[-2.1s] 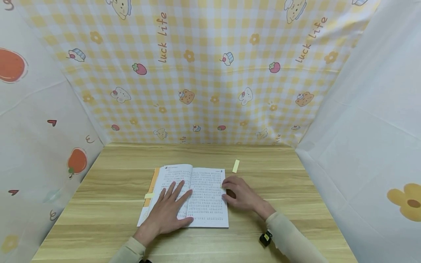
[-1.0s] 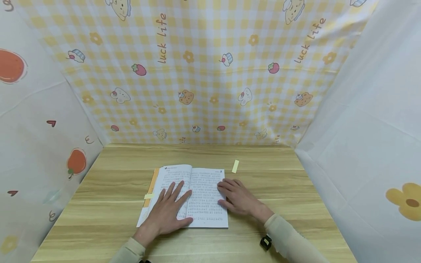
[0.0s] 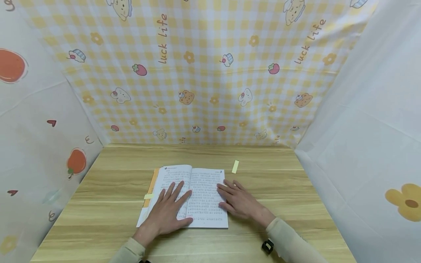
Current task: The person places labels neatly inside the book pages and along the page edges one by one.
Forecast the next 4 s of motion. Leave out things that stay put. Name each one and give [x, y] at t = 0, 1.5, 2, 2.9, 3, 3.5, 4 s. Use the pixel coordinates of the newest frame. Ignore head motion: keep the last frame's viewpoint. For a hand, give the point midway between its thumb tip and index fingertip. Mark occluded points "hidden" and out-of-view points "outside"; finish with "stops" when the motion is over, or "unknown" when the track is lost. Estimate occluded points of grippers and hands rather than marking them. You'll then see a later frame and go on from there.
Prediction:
right hand: [216, 198] [227, 195] [223, 206] [216, 220] stops

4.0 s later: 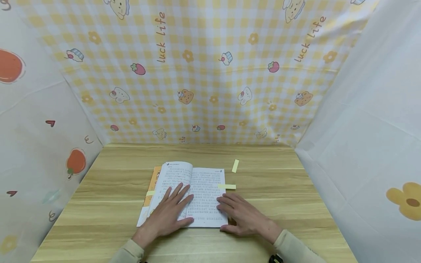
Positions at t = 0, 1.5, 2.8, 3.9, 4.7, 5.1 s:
yellow sticky label: [227, 186] [227, 186] [227, 187] hidden [200, 177] [194, 178]
right hand: [216, 220] [221, 221] [221, 212] [213, 209] [202, 211] [197, 211]

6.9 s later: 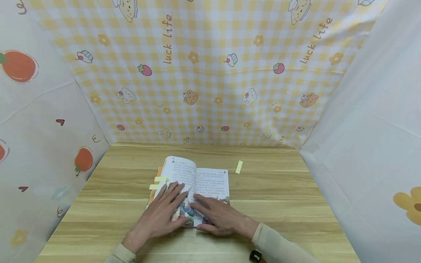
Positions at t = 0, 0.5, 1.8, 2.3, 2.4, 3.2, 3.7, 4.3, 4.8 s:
right hand: [190, 217] [189, 219] [203, 211] [217, 199] [220, 195] [236, 176] [241, 169] [240, 165] [236, 166]

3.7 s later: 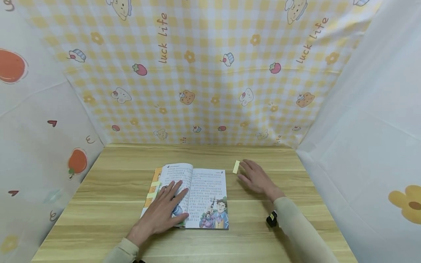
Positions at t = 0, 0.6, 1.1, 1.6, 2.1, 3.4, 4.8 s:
right hand: [238, 169] [237, 165] [234, 166] [233, 167] [233, 167] [233, 162] [233, 168]

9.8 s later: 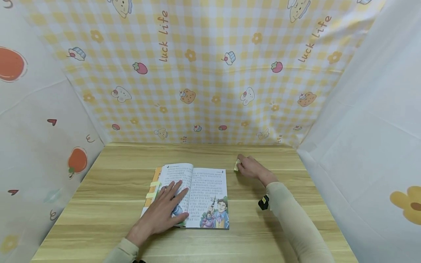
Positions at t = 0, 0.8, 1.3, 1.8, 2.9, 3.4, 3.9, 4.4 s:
yellow sticky label: [237, 165] [238, 166] [240, 169] [243, 172] [241, 177] [239, 176] [234, 177] [230, 178]
right hand: [236, 166] [236, 166] [239, 170] [240, 172] [236, 179] [233, 179] [228, 180] [224, 181]

